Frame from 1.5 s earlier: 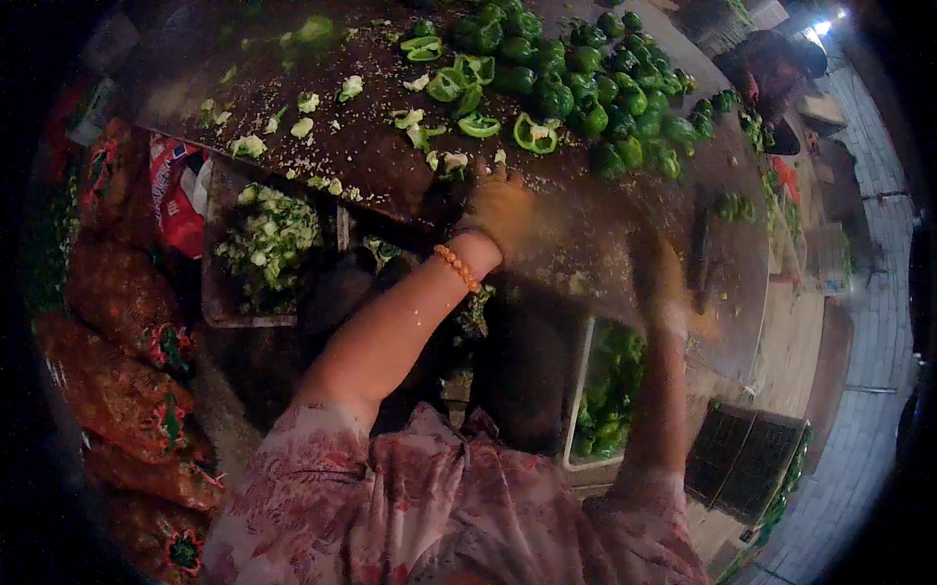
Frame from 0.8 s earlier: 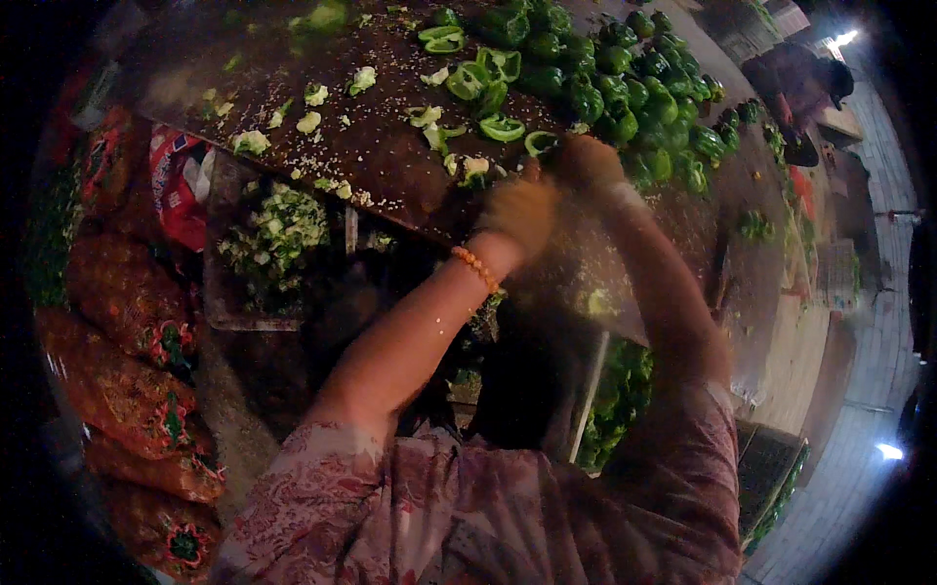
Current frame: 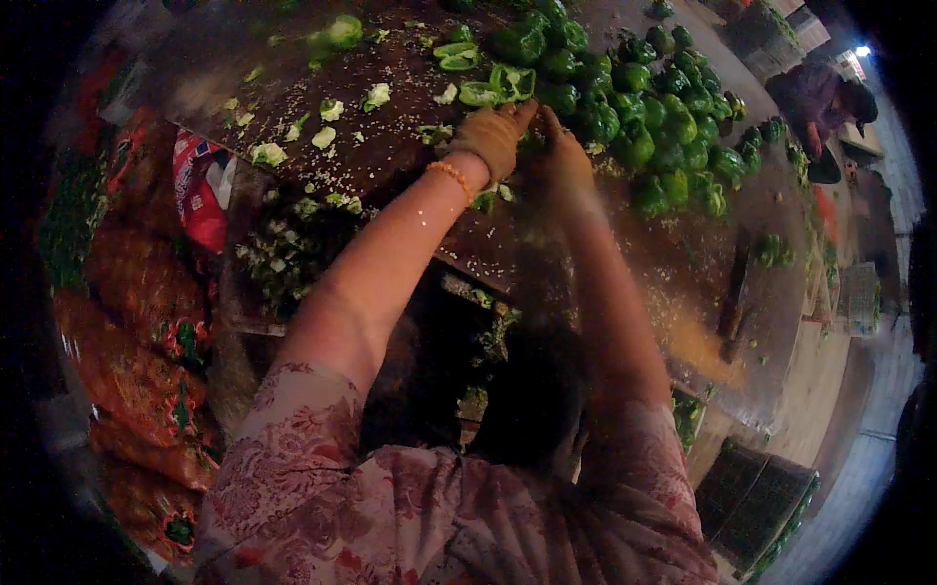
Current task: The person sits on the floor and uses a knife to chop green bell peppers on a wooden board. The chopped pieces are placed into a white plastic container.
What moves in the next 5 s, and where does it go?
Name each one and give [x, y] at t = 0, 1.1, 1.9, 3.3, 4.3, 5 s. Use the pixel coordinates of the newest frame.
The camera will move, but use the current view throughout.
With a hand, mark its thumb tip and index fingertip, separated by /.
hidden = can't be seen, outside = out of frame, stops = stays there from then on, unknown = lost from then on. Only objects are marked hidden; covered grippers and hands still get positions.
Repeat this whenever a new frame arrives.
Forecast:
white plastic crate of cut peppers: [682, 421] [645, 446] [623, 426] [638, 480] stops
left hand: [506, 147]/[529, 101] [634, 458]/[640, 438] [570, 466]/[578, 434] [596, 415]/[598, 406] [606, 412]/[610, 402] [576, 429]/[583, 417]
right hand: [528, 157]/[542, 112] [657, 481]/[669, 470] [594, 457]/[589, 454] [643, 376]/[668, 368] [539, 491]/[550, 483] [578, 480]/[587, 475]

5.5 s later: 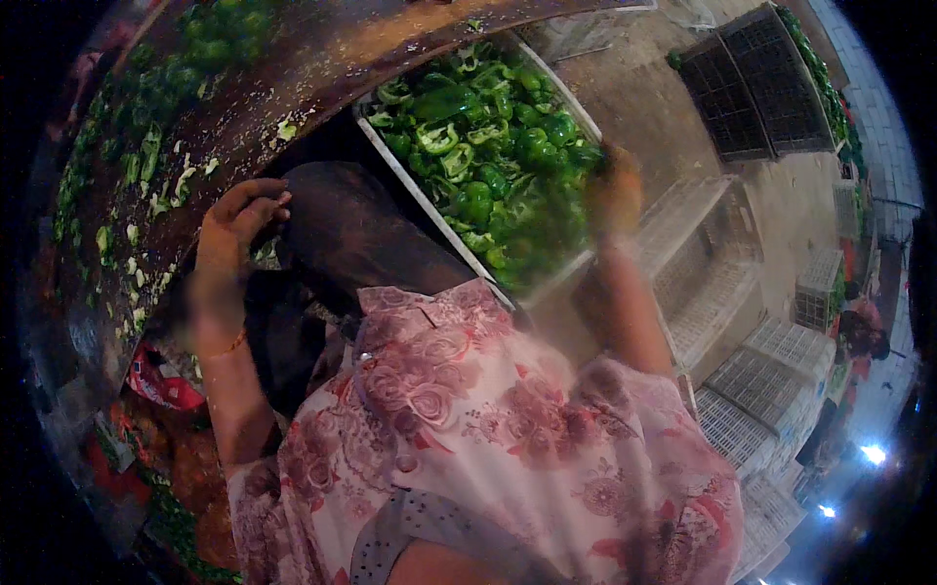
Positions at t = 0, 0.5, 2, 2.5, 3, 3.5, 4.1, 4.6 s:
white plastic crate of cut peppers: [486, 164] [489, 162] [505, 172] [505, 172] [505, 172] [505, 170] [494, 154] [494, 154]
left hand: [268, 203]/[279, 187] [293, 198]/[303, 182] [236, 173]/[246, 166] [239, 184]/[249, 178] [244, 187]/[256, 181] [249, 175]/[259, 172] [265, 165]/[272, 162] [254, 161]/[248, 124]
right hand: [595, 172]/[604, 144] [599, 192]/[624, 161] [462, 131]/[477, 101] [429, 119]/[433, 87] [504, 79]/[516, 57] [542, 61]/[554, 50] [496, 118]/[500, 94] [319, 78]/[316, 58]

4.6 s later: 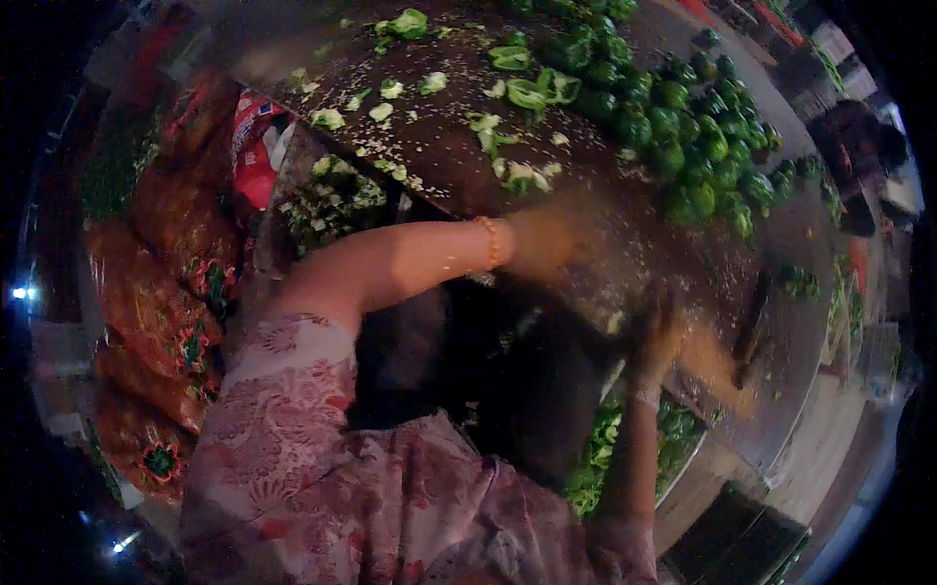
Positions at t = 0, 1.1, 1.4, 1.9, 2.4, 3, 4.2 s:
light green pepper half: [410, 23] [418, 19] [432, 35] [495, 87] [559, 179] [577, 208] [583, 249]
left hand: [569, 276]/[605, 251] [422, 31]/[405, 11] [419, 46]/[424, 27] [470, 105]/[480, 84] [571, 212]/[574, 204] [574, 232]/[572, 216] [552, 155]/[543, 152]
right hand: [657, 311]/[673, 293] [407, 106]/[414, 88] [404, 118]/[400, 109] [501, 113]/[520, 84] [559, 211]/[584, 177] [569, 205]/[566, 192] [602, 257]/[614, 238]

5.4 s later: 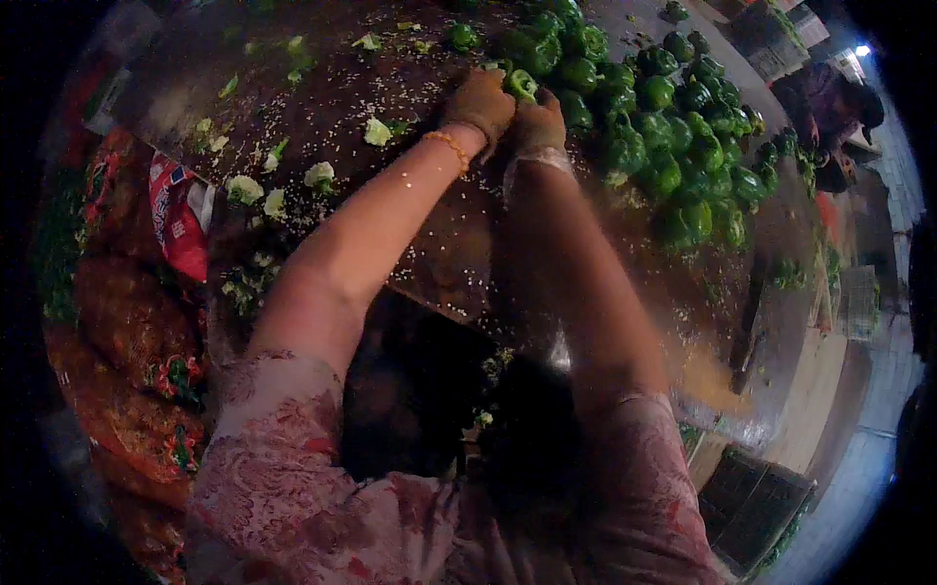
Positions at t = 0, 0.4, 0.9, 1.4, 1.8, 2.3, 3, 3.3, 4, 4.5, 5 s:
dark cleaver knife: [748, 322] [748, 322] [748, 322] [750, 307] [748, 304] [705, 327] [648, 352] [656, 304] [741, 347] [649, 325] [672, 321]
bunch of cut pepper halves: [518, 86] [667, 268] hidden hidden hidden hidden hidden hidden hidden hidden hidden
round green bell pepper: hidden [621, 148] [621, 148] [633, 147] [667, 222] [631, 326] [631, 335] [639, 331] [717, 314] [721, 321] [721, 321]
glossy green bell pepper: hidden hidden [668, 180] [668, 180] [668, 180] [668, 180] [668, 180] [668, 180] [668, 180] [633, 184] [601, 280]
left hand: [517, 97]/[511, 76] [642, 259]/[644, 233] [692, 327]/[689, 315] [641, 173]/[640, 131] [663, 237]/[660, 199] [623, 294]/[615, 276] [617, 306]/[607, 287] [620, 300]/[623, 278] [718, 272]/[717, 249] [638, 182]/[627, 151] [600, 254]/[581, 232]
right hand: [526, 94]/[538, 91] [667, 275]/[668, 247] [692, 469]/[706, 454] [737, 358]/[748, 352] [744, 331]/[752, 327] [692, 400]/[699, 379] [643, 443]/[654, 413] [651, 393]/[659, 367] [706, 406]/[720, 393] [648, 423]/[658, 395] [662, 410]/[668, 385]

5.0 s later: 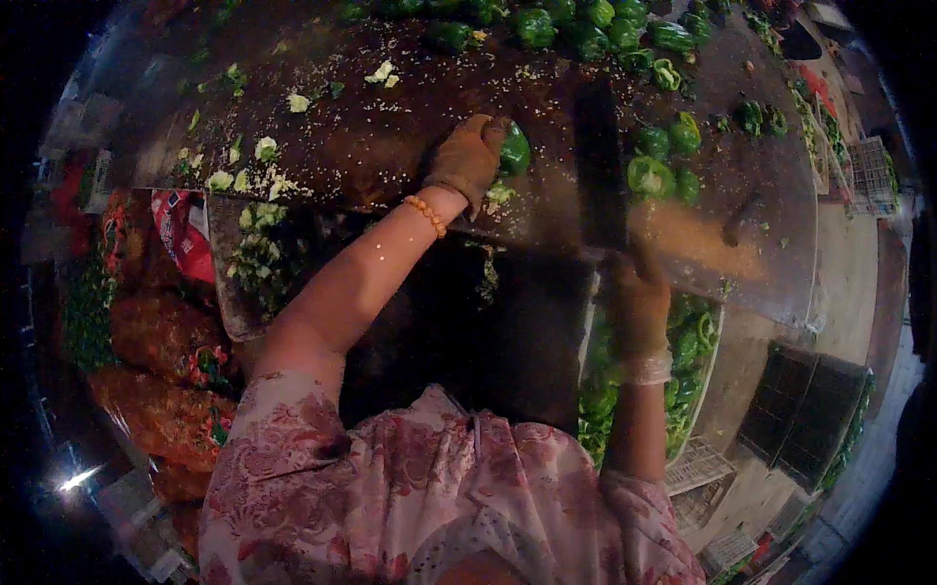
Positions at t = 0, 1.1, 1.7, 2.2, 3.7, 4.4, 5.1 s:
dark cleaver knife: [600, 164] [536, 148] [642, 158] [648, 151] [558, 110] [578, 110] [505, 117]
glossy green bell pepper: [509, 148] [515, 165] [556, 132] [556, 132] hidden hidden hidden
green bell pepper: [533, 28] [533, 28] [540, 20] [506, 79] [467, 97] [494, 65] [494, 65]
dark green bell pepper: [448, 37] [448, 37] [448, 37] [448, 37] [448, 37] [450, 86] [458, 94]
left hand: [500, 125]/[485, 117] [512, 137]/[495, 126] [556, 42]/[532, 17] [502, 72]/[496, 53] [486, 91]/[500, 65] [451, 87]/[437, 75] [461, 96]/[444, 62]
right hand: [615, 255]/[619, 230] [563, 235]/[565, 207] [648, 224]/[655, 204] [650, 232]/[653, 212] [581, 156]/[583, 144] [601, 211]/[605, 183] [549, 202]/[546, 171]

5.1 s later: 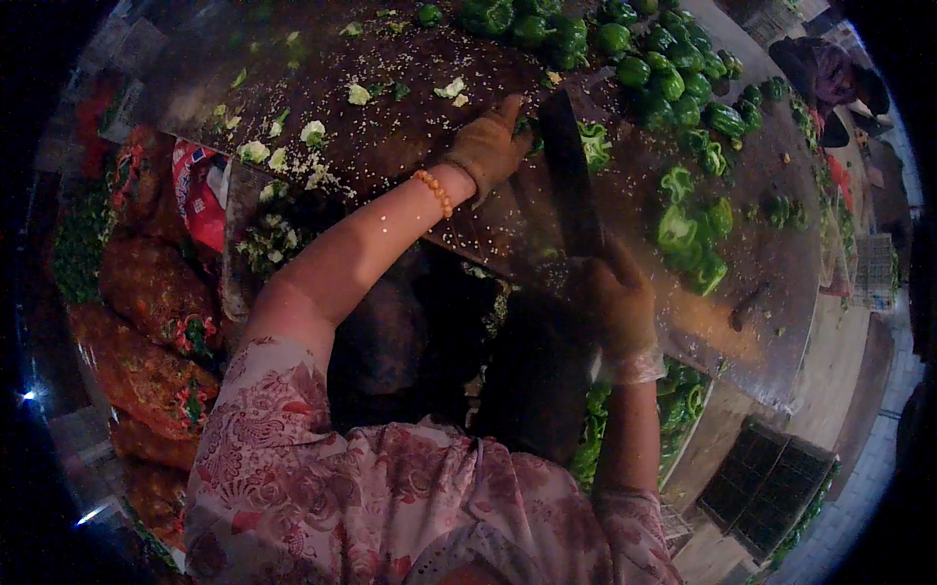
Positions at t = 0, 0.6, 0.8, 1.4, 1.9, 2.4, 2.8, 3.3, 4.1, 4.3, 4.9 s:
dark cleaver knife: [570, 173] [538, 125] [581, 138] [656, 214] [595, 194] [589, 203] [559, 143] [640, 194] [550, 182] [547, 180] [535, 134]
dark green bell pepper: [526, 135] [515, 139] [554, 139] [588, 95] stops
wrinkled green bell pepper: [565, 45] [565, 45] [565, 45] [565, 60] [543, 164] [542, 163] [538, 165] [560, 140] stops
small green bell pepper: [530, 32] [530, 32] [530, 32] [530, 32] [530, 32] [530, 32] [530, 32] [489, 45] [502, 149] [500, 149] [506, 136]
left hand: [526, 136]/[516, 97] [522, 147]/[517, 121] [553, 148]/[557, 129] [565, 67]/[564, 41] [542, 183]/[543, 149] [542, 177]/[538, 145] [539, 180]/[539, 143] [498, 59]/[498, 35] [511, 168]/[495, 145] [511, 168]/[498, 145] [512, 163]/[513, 131]
right hand: [592, 265]/[594, 234] [563, 182]/[566, 168] [604, 199]/[602, 185] [648, 287]/[657, 266] [617, 294]/[621, 263] [611, 297]/[614, 271] [584, 211]/[582, 193] [656, 265]/[666, 243] [581, 279]/[584, 245] [583, 276]/[584, 241] [571, 198]/[570, 185]

